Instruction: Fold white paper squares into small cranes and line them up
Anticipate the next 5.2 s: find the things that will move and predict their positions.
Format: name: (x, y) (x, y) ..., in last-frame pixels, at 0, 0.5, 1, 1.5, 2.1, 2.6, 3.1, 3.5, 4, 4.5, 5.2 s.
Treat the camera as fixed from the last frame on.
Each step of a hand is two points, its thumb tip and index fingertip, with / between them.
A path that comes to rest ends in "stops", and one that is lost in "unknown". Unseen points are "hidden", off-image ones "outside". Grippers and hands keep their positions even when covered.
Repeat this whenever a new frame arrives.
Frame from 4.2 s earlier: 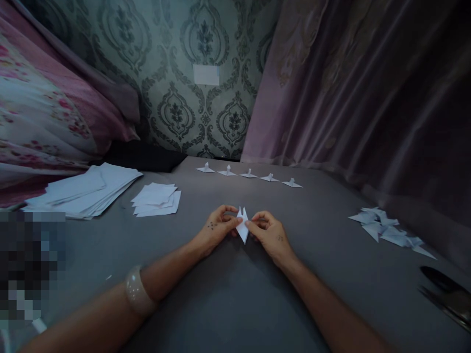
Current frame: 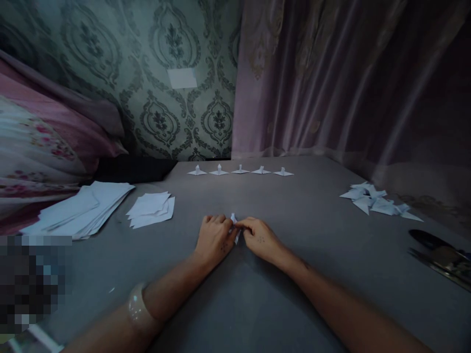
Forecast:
white paper crane: (235, 225) (236, 215) (238, 224) (236, 228) (235, 222) (235, 222) (235, 221) (236, 220) (237, 223) (236, 234) (236, 233)
left hand: (237, 228)/(232, 230) (234, 213)/(235, 213) (234, 220)/(235, 226) (230, 226)/(233, 226) (232, 226)/(233, 230) (231, 225)/(228, 229) (230, 237)/(235, 237) (226, 222)/(229, 222) (232, 228)/(233, 228) (231, 231)/(230, 226) (235, 232)/(229, 228)
right hand: (246, 230)/(231, 225) (241, 212)/(240, 207) (243, 218)/(242, 215) (246, 229)/(237, 226) (243, 224)/(240, 228) (242, 223)/(242, 226) (247, 232)/(238, 232) (251, 226)/(241, 222) (250, 228)/(238, 225) (244, 234)/(240, 236) (241, 233)/(240, 230)

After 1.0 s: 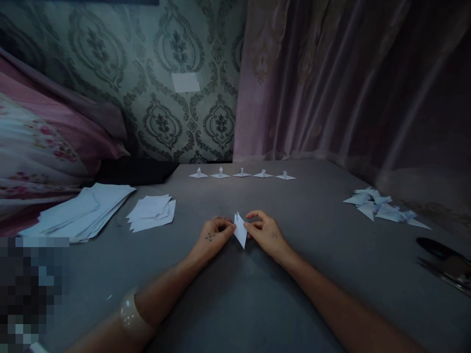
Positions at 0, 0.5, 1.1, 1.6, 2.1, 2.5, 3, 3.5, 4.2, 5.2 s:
white paper crane: (240, 229) (238, 233) (237, 227) (236, 227) (237, 226) (237, 225) (239, 229) (237, 240) (238, 239) (235, 236)
left hand: (236, 226)/(236, 232) (231, 232)/(234, 231) (233, 231)/(234, 236) (232, 230)/(230, 234) (232, 243)/(236, 243) (227, 227)/(230, 227) (234, 234)/(235, 233) (232, 236)/(232, 231) (237, 237)/(230, 234) (235, 236)/(236, 228)
right hand: (245, 224)/(244, 220) (248, 235)/(238, 231) (245, 230)/(241, 233) (243, 228)/(244, 231) (249, 238)/(240, 237) (253, 231)/(243, 227) (252, 233)/(240, 230) (245, 240)/(241, 242) (243, 238)/(242, 235) (239, 235)/(237, 238)

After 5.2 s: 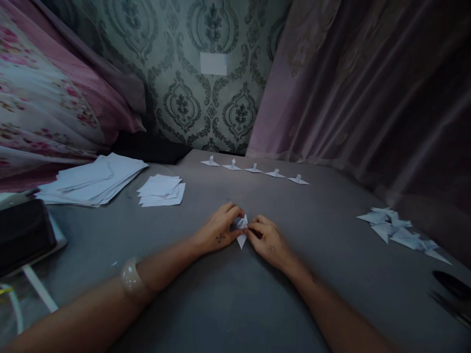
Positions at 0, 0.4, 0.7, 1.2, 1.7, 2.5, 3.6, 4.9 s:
right hand: (246, 230)/(243, 233) (247, 226)/(245, 228) (248, 223)/(248, 227) (259, 227)/(254, 220) (258, 225)/(252, 220) (250, 224)/(247, 220) (249, 226)/(245, 227) (248, 222)/(251, 228)

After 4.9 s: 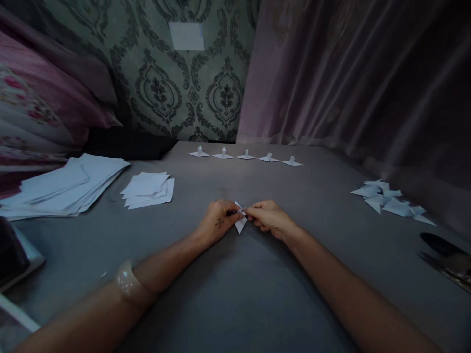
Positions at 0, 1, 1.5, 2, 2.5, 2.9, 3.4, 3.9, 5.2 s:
white paper crane: (240, 218) (242, 217) (243, 217) (233, 207) (233, 207) (236, 210) (236, 214) stops
left hand: (243, 214)/(244, 217) (244, 214)/(247, 217) (244, 213)/(247, 218) (234, 203)/(232, 202) (226, 203)/(231, 203) (233, 210)/(227, 207) (238, 208)/(238, 207) (240, 209)/(240, 208) (240, 209)/(244, 209)
right hand: (245, 211)/(248, 217) (246, 213)/(252, 218) (247, 211)/(256, 216) (250, 201)/(256, 210) (245, 216)/(240, 214) (249, 212)/(242, 207) (242, 211)/(239, 212) (244, 211)/(241, 210) (245, 207)/(245, 211)

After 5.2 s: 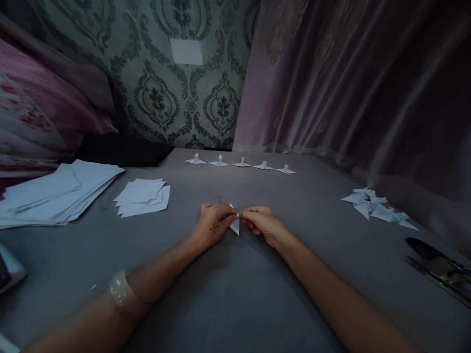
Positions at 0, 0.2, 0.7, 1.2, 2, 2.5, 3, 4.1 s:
white paper crane: (235, 221) (235, 221) (236, 221) (235, 220) (232, 220) (272, 183) (274, 172) (277, 173)
left hand: (236, 216)/(240, 216) (236, 217)/(241, 217) (237, 214)/(240, 216) (237, 214)/(239, 217) (233, 218)/(236, 206) (230, 211)/(227, 197) (229, 211)/(228, 200) (223, 207)/(222, 206)
right hand: (240, 214)/(241, 218) (240, 216)/(243, 220) (242, 215)/(245, 218) (242, 217)/(240, 219) (238, 220)/(237, 222) (277, 185)/(275, 188) (273, 174)/(278, 173) (264, 208)/(260, 204)

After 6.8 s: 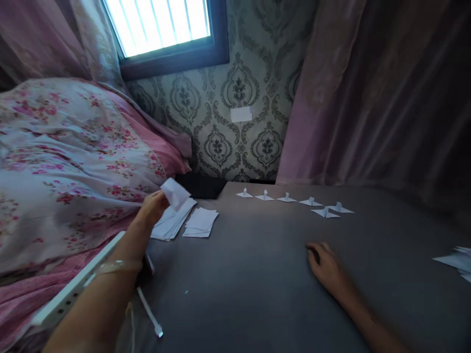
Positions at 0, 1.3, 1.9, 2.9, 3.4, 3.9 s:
white paper square: (174, 193) (280, 265) (279, 262) stops
left hand: (171, 189)/(174, 189) (256, 279)/(274, 259) (267, 270)/(268, 274) (264, 259)/(259, 269) stops
right hand: (309, 250)/(304, 247) (301, 282)/(285, 268) (297, 280)/(289, 280) (291, 263)/(297, 279) stops

